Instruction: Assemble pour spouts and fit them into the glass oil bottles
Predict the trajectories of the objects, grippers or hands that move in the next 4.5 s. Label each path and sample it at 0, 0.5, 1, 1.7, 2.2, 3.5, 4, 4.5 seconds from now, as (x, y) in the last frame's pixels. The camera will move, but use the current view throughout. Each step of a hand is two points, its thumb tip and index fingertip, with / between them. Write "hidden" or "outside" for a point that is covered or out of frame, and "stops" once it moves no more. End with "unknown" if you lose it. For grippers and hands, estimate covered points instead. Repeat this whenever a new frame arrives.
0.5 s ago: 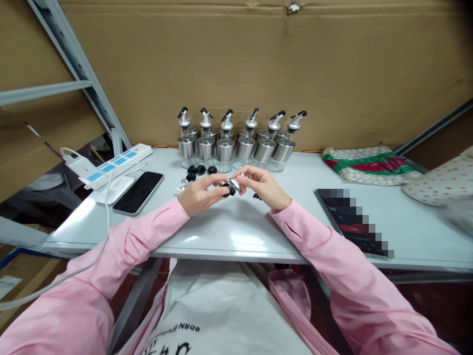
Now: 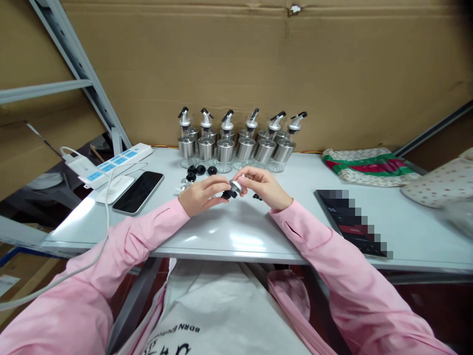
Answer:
silver pour spout body: (236, 186) (234, 190) (234, 191) (233, 191) (233, 190) (223, 180) hidden hidden
black ribbed stopper: (229, 193) (230, 196) (229, 197) (230, 198) (229, 197) (223, 184) (222, 193) (223, 196)
left hand: (227, 201)/(231, 189) (230, 207)/(238, 186) (230, 209)/(237, 189) (231, 206)/(236, 191) (230, 204)/(235, 191) (221, 190)/(223, 177) (219, 200)/(222, 191) (218, 203)/(220, 196)
right hand: (238, 179)/(235, 181) (234, 184)/(233, 185) (233, 188)/(232, 189) (233, 188)/(231, 189) (233, 188)/(231, 189) (226, 191)/(224, 180) (227, 201)/(228, 191) (228, 202)/(231, 197)

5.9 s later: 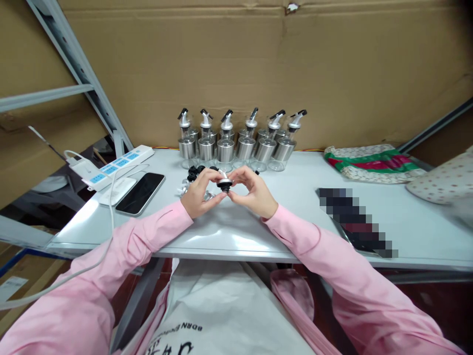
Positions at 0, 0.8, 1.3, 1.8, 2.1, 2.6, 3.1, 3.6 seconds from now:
silver pour spout body: (224, 178) (219, 188) (214, 190) (219, 184) (221, 187) (219, 190) (219, 194) (221, 193)
black ribbed stopper: (225, 185) (218, 193) hidden hidden hidden hidden hidden hidden
black spout lever: (256, 175) (256, 175) (257, 175) (232, 183) (231, 187) (227, 188) stops
left hand: (224, 194)/(224, 180) (217, 197)/(224, 187) (210, 197)/(220, 193) (209, 196)/(218, 190) (219, 198)/(221, 192) (227, 203)/(217, 191) (229, 206)/(216, 196) (223, 198)/(219, 195)
right hand: (228, 193)/(230, 181) (264, 169)/(261, 170) (260, 174)/(260, 174) (230, 180)/(240, 179) (229, 183)/(233, 181) (229, 196)/(230, 185) (227, 201)/(231, 190) (227, 203)/(224, 188)

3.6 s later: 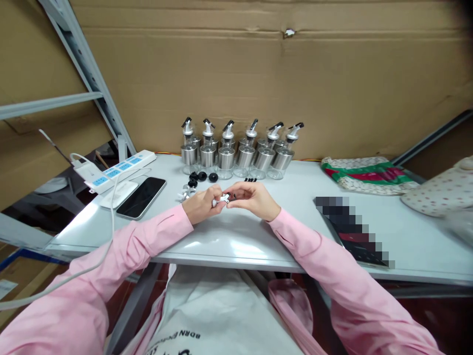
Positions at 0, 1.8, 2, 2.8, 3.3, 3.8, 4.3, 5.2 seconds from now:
silver pour spout body: (222, 199) (244, 164) (247, 163) (277, 172) (270, 170) (259, 175) (256, 176) (253, 182)
black ribbed stopper: hidden hidden hidden hidden (265, 177) (255, 185) (253, 187) hidden
black spout lever: (230, 197) (249, 165) (252, 164) (282, 167) (273, 160) (261, 162) (261, 164) (255, 169)
glass oil bottle with steel sleeve: hidden hidden hidden (209, 135) (244, 209) (244, 211) (244, 213) (243, 216)
left hand: (224, 204)/(220, 201) (174, 126)/(178, 127) unknown
right hand: (228, 209)/(225, 194) (255, 164)/(253, 165) (259, 162)/(257, 165) (298, 154)/(289, 164) (290, 149)/(280, 161) (272, 154)/(268, 163) (263, 172)/(255, 178) (260, 187)/(258, 185)

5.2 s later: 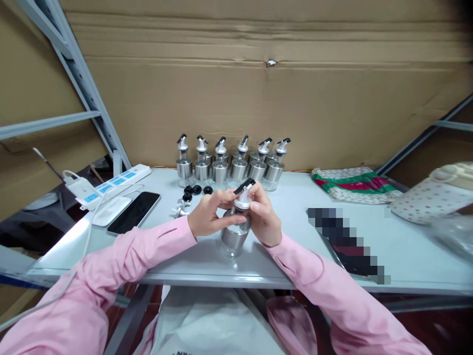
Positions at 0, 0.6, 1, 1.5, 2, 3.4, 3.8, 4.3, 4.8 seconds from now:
silver pour spout body: (243, 197) (242, 202) (203, 138) (173, 131) (188, 138) stops
black spout lever: (245, 185) (242, 192) (204, 123) (171, 124) (187, 132) stops
glass oil bottle with steel sleeve: (235, 232) (235, 234) (213, 183) (178, 163) (191, 158) stops
silver pour spout body: (202, 218) (202, 218) (202, 218) (202, 218) (202, 218) (213, 217) (217, 212) (222, 203) (220, 208)
left hand: (243, 221)/(240, 201) (242, 219)/(244, 207) (206, 159)/(197, 150) (176, 138)/(169, 133) (182, 151)/(178, 143) (211, 223)/(214, 208) (211, 214)/(213, 204) (224, 225)/(218, 203) (219, 217)/(215, 207)
right hand: (250, 203)/(249, 200) (249, 207)/(246, 202) (267, 180)/(256, 169) (274, 170)/(267, 165) (268, 173)/(261, 168) (221, 226)/(211, 216) (223, 215)/(221, 213) (224, 210)/(231, 206) (224, 205)/(227, 209)

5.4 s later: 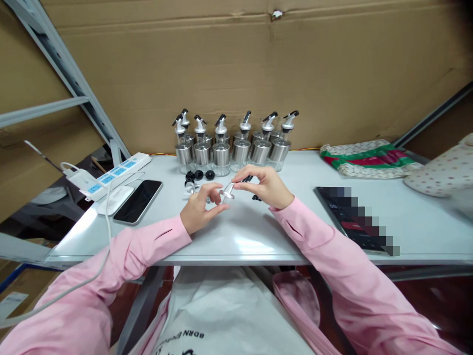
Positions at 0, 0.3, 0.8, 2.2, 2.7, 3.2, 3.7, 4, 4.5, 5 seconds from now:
small black nozzle tip: (256, 196) (256, 196) (256, 196) (241, 179) (239, 181) (240, 183) (239, 182) (238, 183) (238, 183) (239, 187)
left hand: (229, 208)/(225, 190) (237, 211)/(240, 197) (236, 211)/(238, 199) (232, 208)/(235, 195) (230, 207)/(235, 196) (228, 205)/(234, 194) (229, 207)/(235, 196) (229, 207)/(236, 195) (227, 206)/(235, 194) (228, 209)/(237, 198)
right hand: (233, 187)/(233, 184) (236, 187)/(235, 185) (236, 189)/(237, 191) (244, 178)/(239, 177) (245, 178)/(240, 179) (244, 179)/(240, 178) (242, 180)/(239, 180) (242, 182)/(239, 181) (241, 184)/(236, 179) (242, 188)/(230, 188)

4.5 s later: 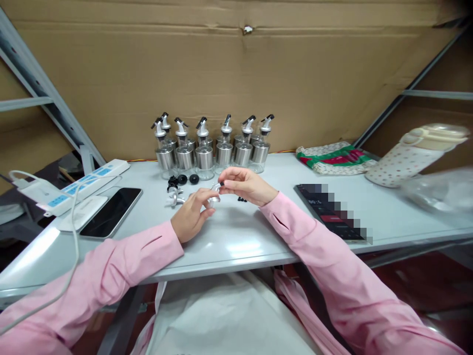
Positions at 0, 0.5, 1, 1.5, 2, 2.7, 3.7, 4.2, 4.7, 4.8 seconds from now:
silver pour spout body: (214, 193) (216, 196) (216, 198) (214, 197) (228, 172) (227, 171) (219, 189) (217, 199) (217, 203) (217, 203)
black ribbed stopper: hidden (170, 181) (170, 181) (170, 181) (170, 181) (167, 177) (208, 199) (210, 210) (209, 216) (210, 216)
left hand: (211, 209)/(219, 195) (213, 212)/(221, 199) (215, 213)/(221, 202) (215, 211)/(216, 191) (164, 170)/(168, 163) (170, 176)/(173, 169) (215, 205)/(207, 199) (220, 218)/(218, 193) (220, 224)/(224, 202) (220, 225)/(225, 203)
right hand: (224, 184)/(220, 179) (226, 188)/(213, 189) (227, 190)/(215, 189) (225, 186)/(215, 187) (231, 166)/(230, 166) (230, 168)/(230, 168) (221, 186)/(220, 185) (218, 196)/(215, 196) (218, 203)/(212, 199) (219, 204)/(212, 200)

